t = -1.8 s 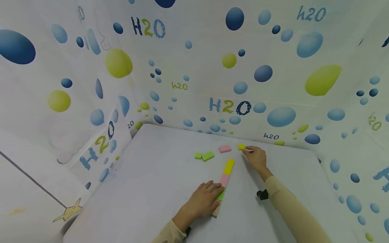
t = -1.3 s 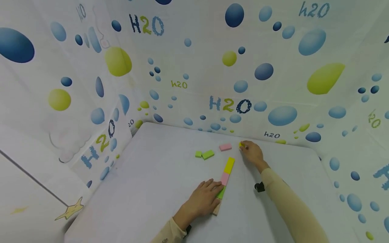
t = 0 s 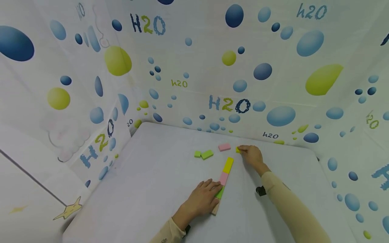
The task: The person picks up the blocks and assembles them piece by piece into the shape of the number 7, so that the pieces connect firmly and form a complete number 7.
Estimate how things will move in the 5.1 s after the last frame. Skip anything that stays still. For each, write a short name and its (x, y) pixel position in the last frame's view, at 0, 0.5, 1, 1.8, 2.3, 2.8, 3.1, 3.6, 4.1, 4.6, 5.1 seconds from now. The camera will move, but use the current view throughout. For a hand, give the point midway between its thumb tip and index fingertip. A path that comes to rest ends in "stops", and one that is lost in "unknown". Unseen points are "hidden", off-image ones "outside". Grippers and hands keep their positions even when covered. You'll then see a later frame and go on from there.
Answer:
small yellow cube: (238, 150) (237, 151) (236, 151) (232, 152) stops
right hand: (235, 149) (234, 150) (232, 151) (229, 151) (228, 152) stops

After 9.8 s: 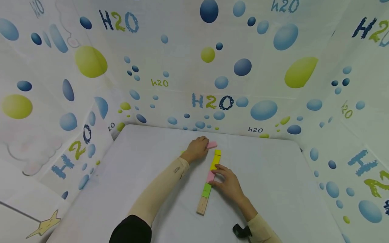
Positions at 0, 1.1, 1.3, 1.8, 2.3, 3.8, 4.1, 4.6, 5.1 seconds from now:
long pink block: (211, 144) (210, 145) (210, 146) (208, 147) (207, 149) (208, 152) stops

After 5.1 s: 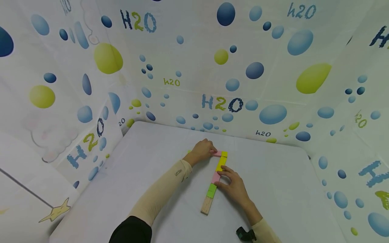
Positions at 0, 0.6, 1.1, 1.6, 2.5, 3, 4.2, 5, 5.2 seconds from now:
left hand: (211, 152) (208, 148) (201, 147) (197, 154) (195, 154) (197, 153) (199, 150) stops

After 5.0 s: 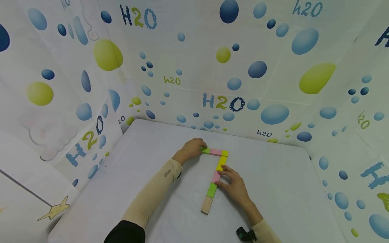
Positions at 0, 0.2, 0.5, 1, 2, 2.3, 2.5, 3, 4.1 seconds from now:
left hand: (200, 150) (200, 150) (200, 150) (200, 150) (197, 147) (194, 147) (193, 151) (188, 152) (187, 151)

